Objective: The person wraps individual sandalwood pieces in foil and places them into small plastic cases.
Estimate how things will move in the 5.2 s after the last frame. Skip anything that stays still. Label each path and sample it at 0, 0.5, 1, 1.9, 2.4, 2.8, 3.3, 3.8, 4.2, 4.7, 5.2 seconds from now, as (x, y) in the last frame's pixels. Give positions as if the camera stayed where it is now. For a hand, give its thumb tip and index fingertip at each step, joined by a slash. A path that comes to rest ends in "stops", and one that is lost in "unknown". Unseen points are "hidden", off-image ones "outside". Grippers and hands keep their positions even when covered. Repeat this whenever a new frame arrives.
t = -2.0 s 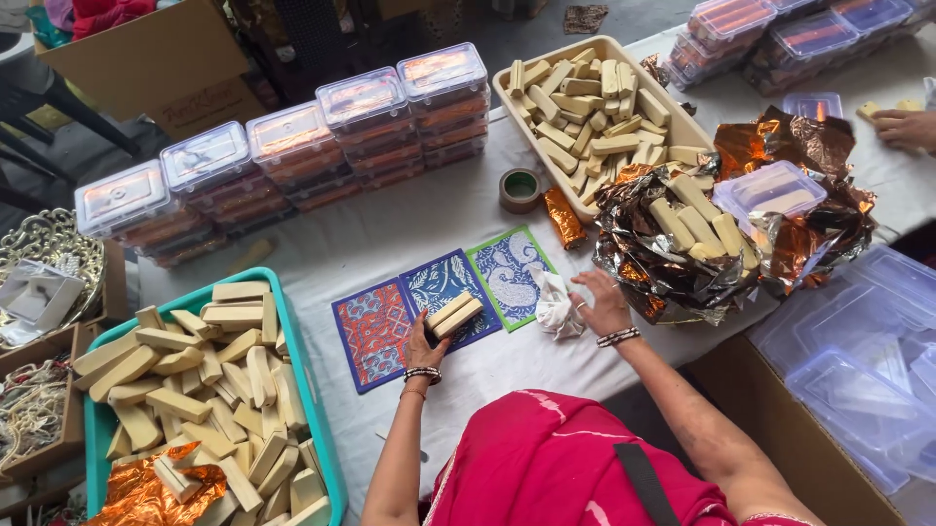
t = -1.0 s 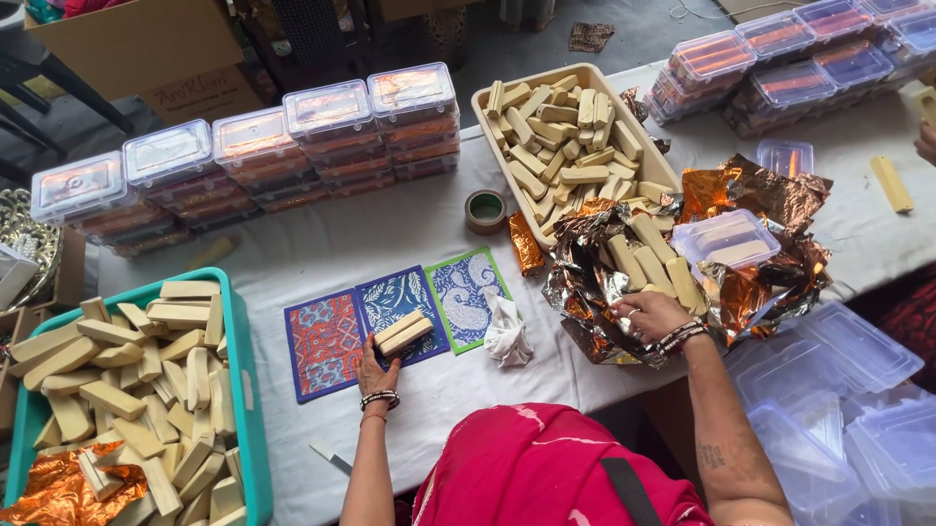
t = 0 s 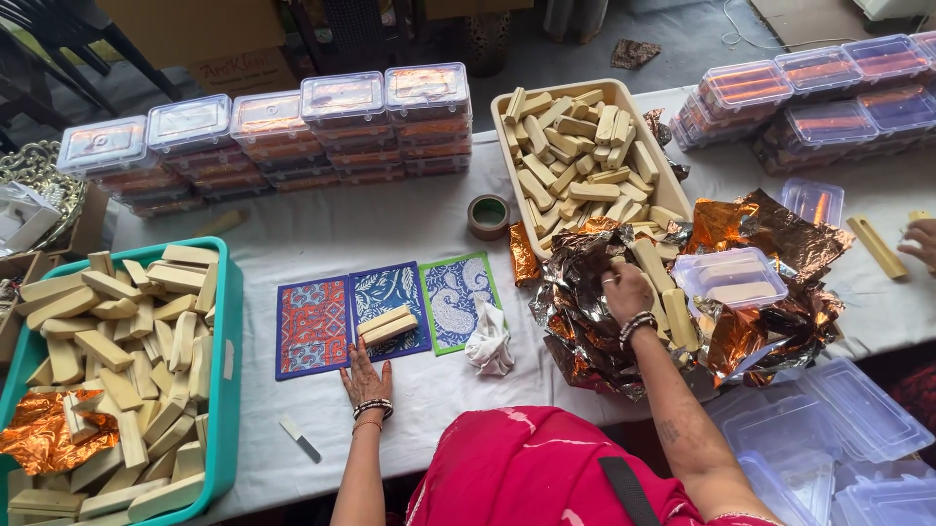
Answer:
copper and silver foil sheet: (588, 270) (563, 281) (459, 338) (379, 330) (381, 346) (379, 326) (367, 362) (360, 365) (370, 326) (357, 342) (378, 306)
left hand: (388, 360)/(357, 336) (378, 338)/(349, 327) (436, 332)/(441, 315) (340, 319)/(357, 320) (325, 312)/(341, 320) (297, 317)/(289, 304) (353, 335)/(354, 321) (318, 322)/(305, 299) (356, 343)/(345, 312) (327, 316)/(341, 326) (362, 350)/(353, 325)
right hand: (610, 273)/(613, 266) (574, 271)/(567, 264) (471, 316)/(465, 309) (395, 313)/(401, 303) (412, 330)/(407, 314) (415, 310)/(414, 303) (362, 356)/(365, 319) (404, 322)/(398, 315) (388, 321)/(385, 316) (365, 339)/(369, 317) (400, 306)/(397, 302)

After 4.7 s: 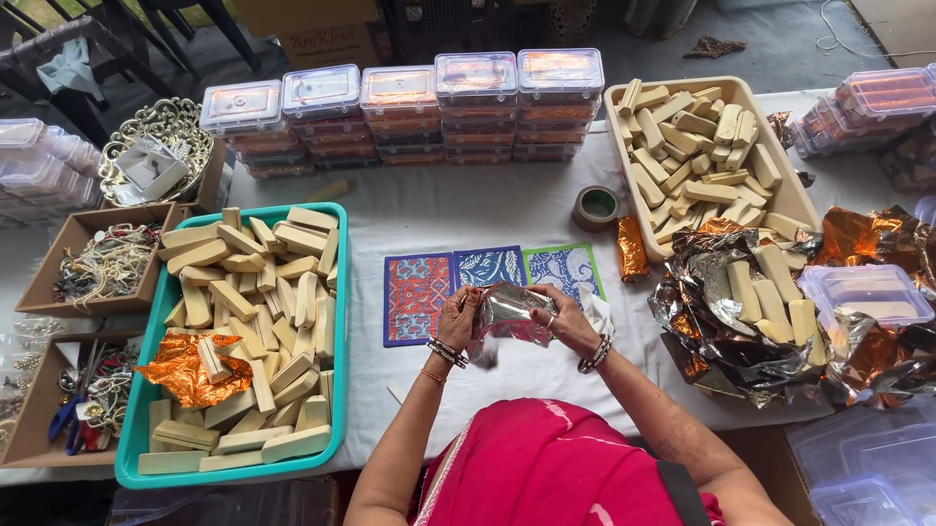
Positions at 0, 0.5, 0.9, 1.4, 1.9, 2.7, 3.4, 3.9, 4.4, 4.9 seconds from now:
stack of sandalwood pieces: (507, 299) (507, 299) (507, 299) (507, 299) (507, 299) (548, 291) (523, 307) (536, 302) (509, 281) (552, 303)
copper and silver foil sheet: (510, 317) (520, 284) (510, 286) (485, 294) (455, 297) (476, 276) (496, 283) (493, 280) (509, 269) (487, 272)
left hand: (476, 289)/(485, 300) (500, 326)/(487, 301) (486, 311)/(495, 304) (455, 306)/(452, 296) (450, 325)/(435, 300) (490, 321)/(467, 289) (478, 329)/(471, 290) (497, 341)/(486, 314) (510, 339)/(503, 318) (505, 326)/(498, 297)
right hand: (532, 315)/(526, 294) (548, 285)/(543, 281) (513, 323)/(522, 292) (525, 320)/(521, 313) (520, 300)/(516, 302) (553, 309)/(561, 285) (536, 322)/(535, 294) (546, 319)/(548, 290) (523, 297)/(521, 268) (558, 322)/(567, 296)

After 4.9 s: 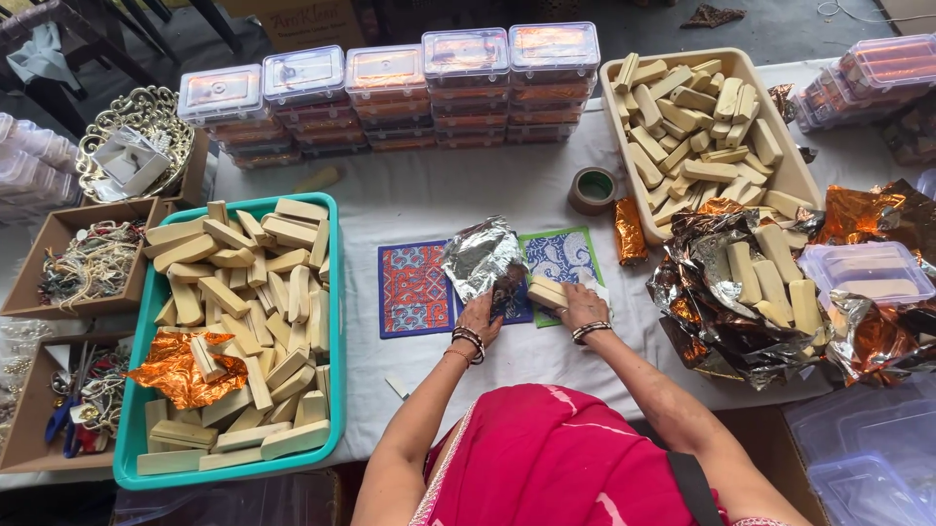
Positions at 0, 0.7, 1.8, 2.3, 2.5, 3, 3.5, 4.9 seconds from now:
stack of sandalwood pieces: (548, 294) (493, 291) (499, 306) (498, 307) (496, 306) (496, 306) (502, 302) hidden
copper and silver foil sheet: (483, 263) (489, 266) (489, 267) (492, 272) (490, 272) (490, 271) (488, 267) (487, 282)
left hand: (502, 317)/(495, 288) (515, 346)/(515, 318) (494, 330)/(483, 304) (569, 515)/(655, 400) unknown
right hand: (555, 312)/(563, 286) (507, 308)/(503, 279) (517, 315)/(500, 290) (521, 315)/(505, 291) (518, 316)/(503, 291) (518, 314)/(501, 290) (515, 311)/(500, 286) (510, 291)/(506, 283)

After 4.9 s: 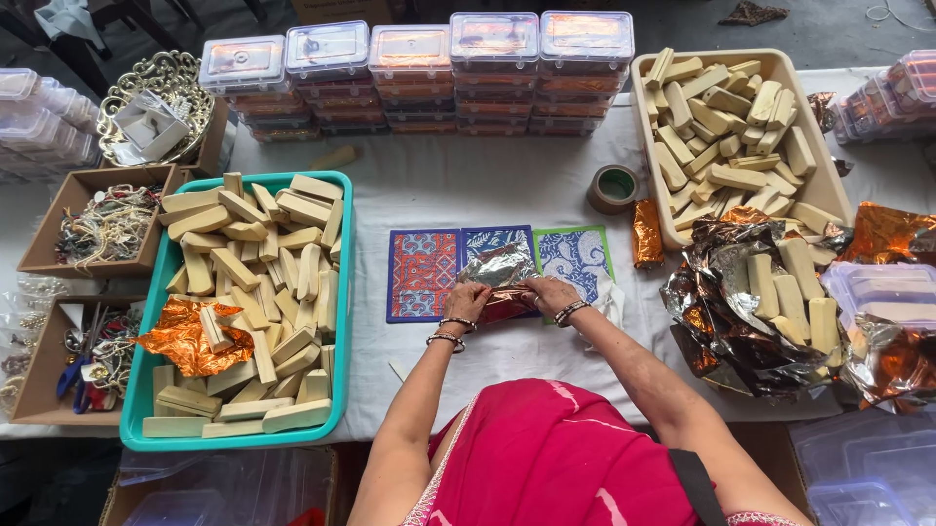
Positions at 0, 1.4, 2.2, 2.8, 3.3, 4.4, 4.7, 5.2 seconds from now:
copper and silver foil sheet: (500, 282) (504, 289) (506, 293) (506, 302) (507, 302) (505, 301) (506, 299) (515, 292)
left hand: (490, 290)/(488, 289) (497, 311)/(491, 294) (502, 319)/(496, 293) (496, 303)/(495, 293) (502, 318)/(498, 292) (491, 315)/(498, 288) (495, 305)/(497, 279) (509, 302)/(515, 288)
right hand: (522, 294)/(519, 285) (520, 310)/(512, 292) (515, 299)/(516, 277) (516, 300)/(515, 293) (517, 301)/(517, 286) (522, 309)/(508, 284) (523, 308)/(514, 284) (535, 300)/(523, 305)

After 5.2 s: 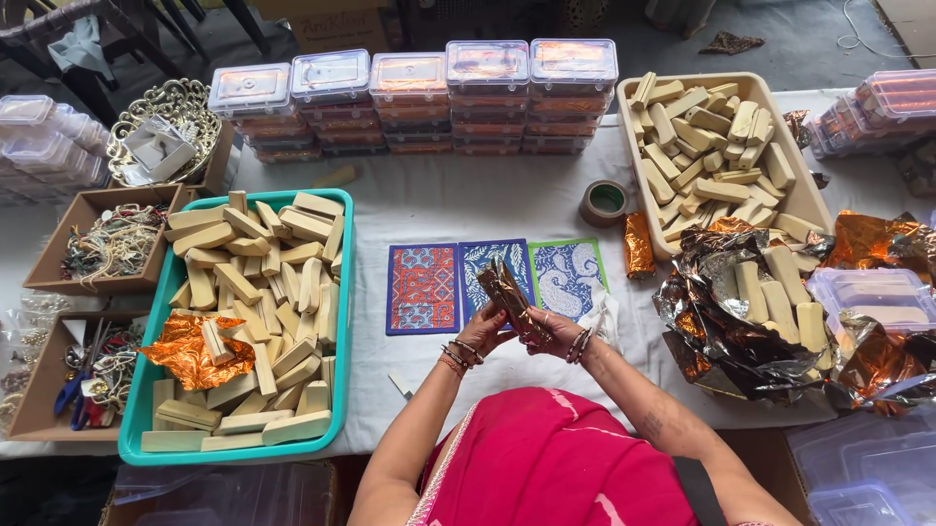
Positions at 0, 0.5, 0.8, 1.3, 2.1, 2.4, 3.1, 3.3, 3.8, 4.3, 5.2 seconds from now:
copper and silver foil sheet: (510, 301) (504, 297) (503, 297) (496, 307) (505, 313) (531, 299) (610, 256) stops
crumpled white cloth: (601, 317) (601, 317) (601, 317) (601, 317) (601, 317) (601, 317) (601, 317) (601, 317) (601, 317) (588, 332) (568, 340)
left hand: (505, 311)/(510, 298) (507, 301)/(503, 293) (509, 299)/(503, 290) (460, 271)/(455, 265) (491, 290)/(489, 277) (468, 289)/(457, 279) (489, 417)/(490, 414) (506, 408)/(502, 416) (514, 392)/(525, 399) (520, 391)/(528, 400) (500, 392)/(508, 403)
right hand: (530, 309)/(518, 314) (523, 307)/(518, 288) (515, 329)/(518, 291) (523, 334)/(518, 303) (521, 327)/(518, 304) (549, 317)/(549, 302) (610, 269)/(620, 265) (613, 271)/(627, 271) (622, 274)/(636, 272) (591, 282)/(599, 270) (573, 314)/(581, 300)

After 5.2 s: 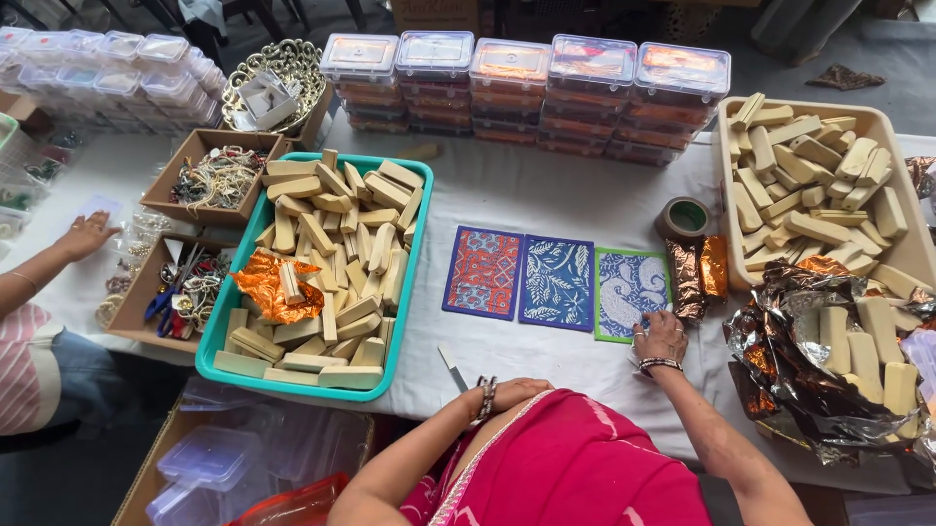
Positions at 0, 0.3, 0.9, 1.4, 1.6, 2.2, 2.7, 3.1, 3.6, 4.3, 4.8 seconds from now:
left hand: (549, 390)/(554, 404) (509, 410)/(506, 421) (564, 395)/(571, 412) (569, 405)/(580, 413) (554, 399)/(565, 405) (580, 395)/(591, 401) (555, 399)/(561, 409) (572, 393)/(580, 405) (574, 403)/(585, 406) (548, 392)/(553, 398) (570, 392)/(577, 405)

